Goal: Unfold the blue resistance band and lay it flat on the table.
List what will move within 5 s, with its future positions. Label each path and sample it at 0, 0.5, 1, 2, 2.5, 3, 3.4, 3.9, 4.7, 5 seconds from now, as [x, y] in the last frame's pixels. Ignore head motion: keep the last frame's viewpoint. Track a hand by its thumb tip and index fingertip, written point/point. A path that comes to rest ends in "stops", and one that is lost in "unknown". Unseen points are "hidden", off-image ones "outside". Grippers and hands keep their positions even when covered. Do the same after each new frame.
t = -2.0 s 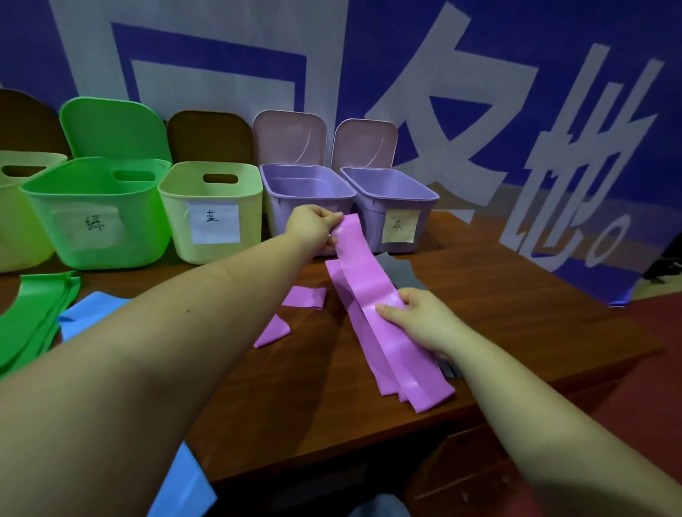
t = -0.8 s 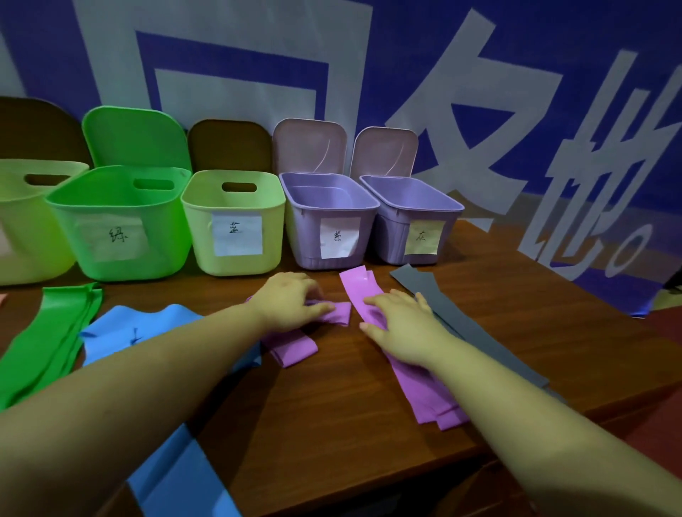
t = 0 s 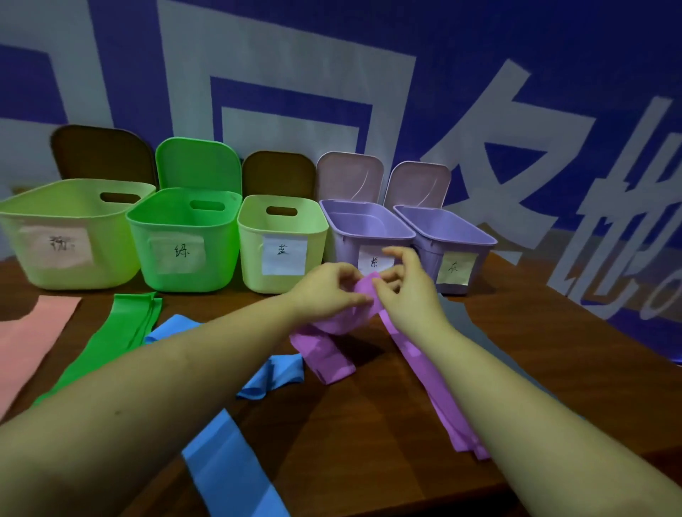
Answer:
purple resistance band: [336, 325] [338, 277] [389, 326] [439, 361] [401, 360] stops
blue resistance band: [173, 328] [173, 328] [173, 328] [173, 328] [173, 328] [239, 341] [225, 330] [220, 307] [253, 338] [244, 327]
blue resistance band: [272, 374] [272, 374] [272, 374] [272, 374] [272, 374] [258, 369] [270, 358] [361, 333] [301, 354] [301, 354]
left hand: [370, 298]/[364, 289] [345, 170]/[337, 175] [327, 226]/[295, 217] [413, 328]/[386, 274] [364, 350]/[361, 322] [221, 349]/[224, 330] [219, 314]/[213, 318] [215, 264]/[223, 274] [263, 272]/[264, 285] [273, 245]/[271, 244]
right hand: [374, 277]/[382, 249] [328, 304]/[326, 297] [397, 325]/[396, 306] [427, 385]/[420, 349] [374, 377]/[372, 341] [251, 343]/[264, 344] [285, 334]/[285, 338] [375, 303]/[386, 302] [258, 298]/[260, 295] [256, 285]/[258, 279]

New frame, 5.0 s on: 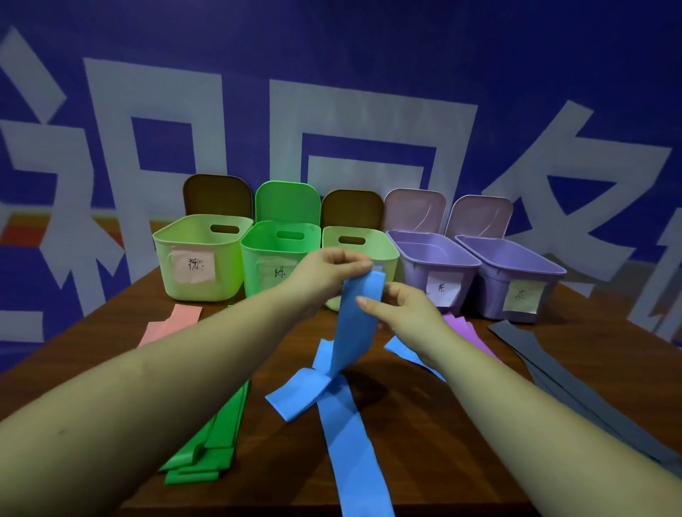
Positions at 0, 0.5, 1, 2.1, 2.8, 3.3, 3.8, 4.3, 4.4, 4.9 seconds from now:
blue resistance band: [353, 330] [346, 254] [404, 334] [398, 396] [441, 466] stops
blue resistance band: [410, 355] [410, 355] [410, 355] [410, 355] [420, 333] [424, 305] [425, 298] [403, 354] [398, 364] [383, 376]
left hand: [370, 267]/[370, 266] [357, 127]/[355, 125] [343, 222]/[341, 220] [375, 346]/[363, 340] [414, 329]/[410, 323] [404, 250]/[402, 250] [381, 195]/[381, 193] [348, 243]/[340, 245] [348, 256]/[343, 259] [346, 291]/[347, 294]
right hand: [357, 299]/[358, 295] [339, 282]/[337, 274] [396, 333]/[396, 342] [388, 387]/[389, 365] [412, 337]/[423, 305] [414, 334]/[411, 322] [425, 319]/[429, 325] [413, 366]/[402, 336] [410, 378]/[395, 345] [398, 401]/[385, 367]

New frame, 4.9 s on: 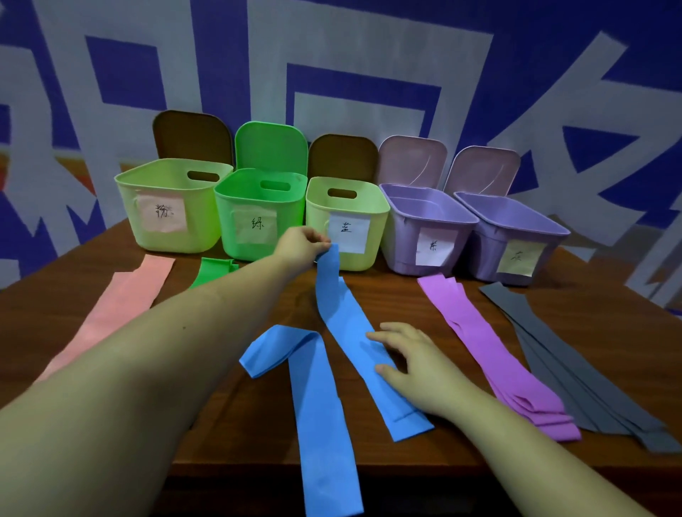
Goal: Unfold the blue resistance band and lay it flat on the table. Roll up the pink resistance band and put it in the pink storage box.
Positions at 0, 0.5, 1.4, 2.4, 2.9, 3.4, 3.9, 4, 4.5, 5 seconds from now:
blue resistance band: [359, 336] [363, 347] [335, 307] hidden hidden hidden hidden hidden hidden hidden
blue resistance band: [318, 405] [318, 405] [321, 407] [335, 334] [355, 337] [357, 352] [364, 329] stops
bunch of pink resistance bands: [107, 314] [107, 314] [107, 314] [107, 314] [107, 314] [107, 314] [107, 314] [107, 314] [107, 314] [90, 347]
left hand: [329, 245]/[329, 248] [339, 297]/[333, 292] [247, 357]/[257, 348] [296, 215]/[294, 223] [326, 239]/[320, 241] [351, 318]/[339, 289] [329, 329]/[319, 296] [311, 330]/[303, 296] [144, 302]/[124, 292] [122, 272]/[119, 265]
right hand: [374, 360]/[364, 326] [346, 350]/[344, 320] [292, 339]/[290, 325] [334, 369]/[321, 356] [355, 362]/[367, 327] [345, 361]/[347, 320] [338, 350]/[346, 312] [325, 349]/[334, 312] [193, 315]/[211, 286] [133, 283]/[160, 257]

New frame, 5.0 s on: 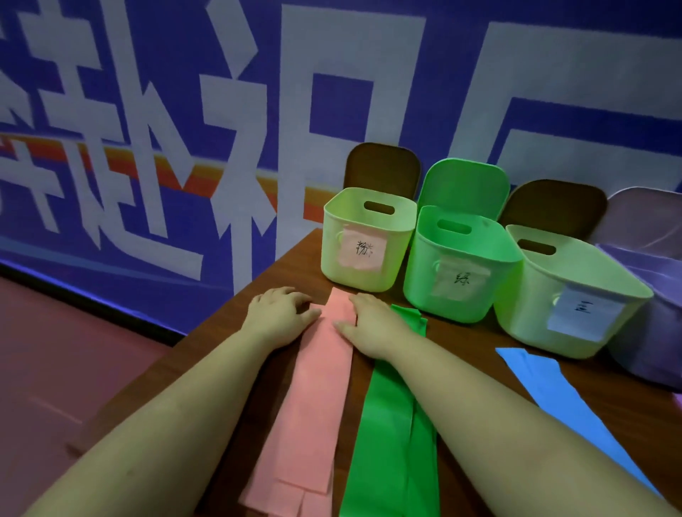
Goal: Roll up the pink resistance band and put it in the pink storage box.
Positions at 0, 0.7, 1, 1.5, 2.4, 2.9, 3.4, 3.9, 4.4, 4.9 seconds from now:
bunch of pink resistance bands: [312, 400] [325, 439] hidden hidden hidden hidden hidden hidden hidden hidden
left hand: [321, 306]/[311, 294] [337, 294]/[329, 290] [405, 419]/[387, 394] outside outside outside outside outside outside outside
right hand: [331, 321]/[350, 293] [339, 308]/[349, 305] [381, 422]/[404, 418] outside outside outside outside outside outside outside

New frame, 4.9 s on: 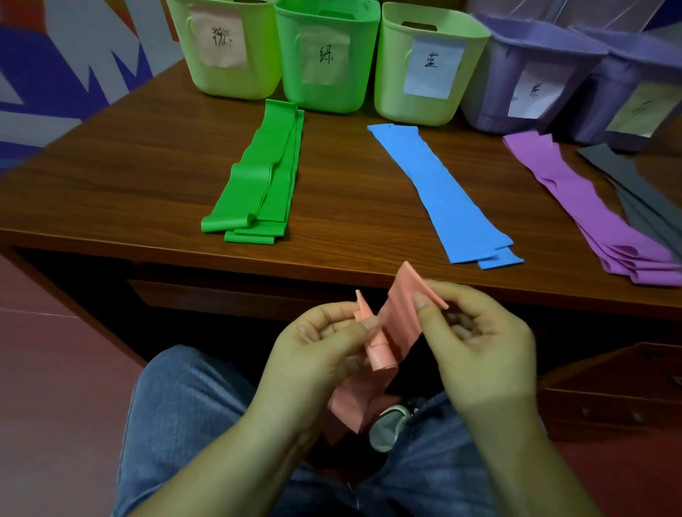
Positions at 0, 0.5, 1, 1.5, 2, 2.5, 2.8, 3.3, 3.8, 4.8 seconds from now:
bunch of pink resistance bands: [380, 343] [388, 331] [393, 326] [394, 325] [395, 327] [398, 327] [393, 332] [388, 329] [385, 331] [389, 326]
left hand: [381, 326]/[379, 311] [393, 310]/[397, 298] [392, 300]/[400, 288] [395, 298]/[399, 288] [398, 305]/[402, 287] [394, 311]/[395, 279] [395, 306]/[386, 271] [396, 306]/[382, 272] [393, 304]/[379, 271] [410, 292]/[399, 288]
right hand: [410, 298]/[411, 281] [390, 294]/[382, 274] [398, 299]/[385, 274] [410, 295]/[379, 278] [400, 297]/[379, 284] [416, 291]/[411, 282] [414, 291]/[406, 282] [394, 302]/[384, 288] [399, 301]/[380, 300] [409, 282]/[393, 278]

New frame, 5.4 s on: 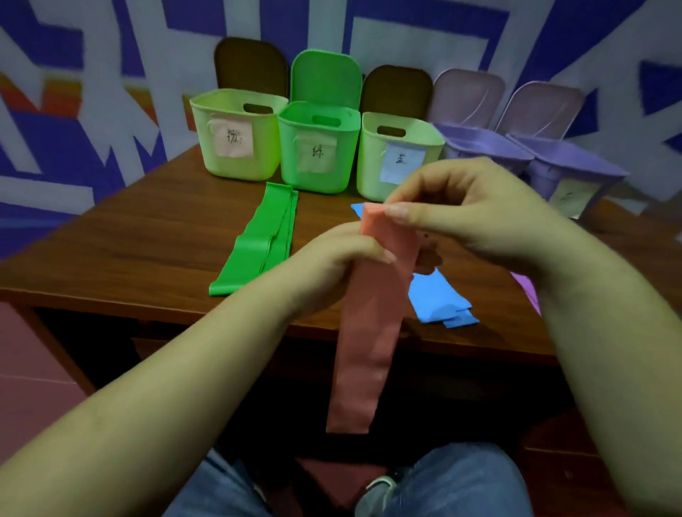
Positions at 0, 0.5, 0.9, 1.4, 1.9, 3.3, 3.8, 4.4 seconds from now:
bunch of pink resistance bands: [372, 314] [373, 260] [378, 231] [382, 209] [389, 203] [390, 337] [377, 354] [365, 355]
left hand: [394, 271]/[430, 256] [391, 252]/[432, 244] [366, 286]/[407, 290] [359, 292]/[395, 281] [363, 299]/[400, 287] [399, 215]/[400, 216] [387, 271]/[389, 270] [380, 314]/[370, 299]
right hand: [383, 214]/[385, 216] [407, 113]/[400, 125] [431, 86]/[420, 96] [436, 38]/[429, 49] [434, 30]/[426, 39] [407, 219]/[401, 223] [403, 281]/[406, 279] [380, 309]/[381, 310]

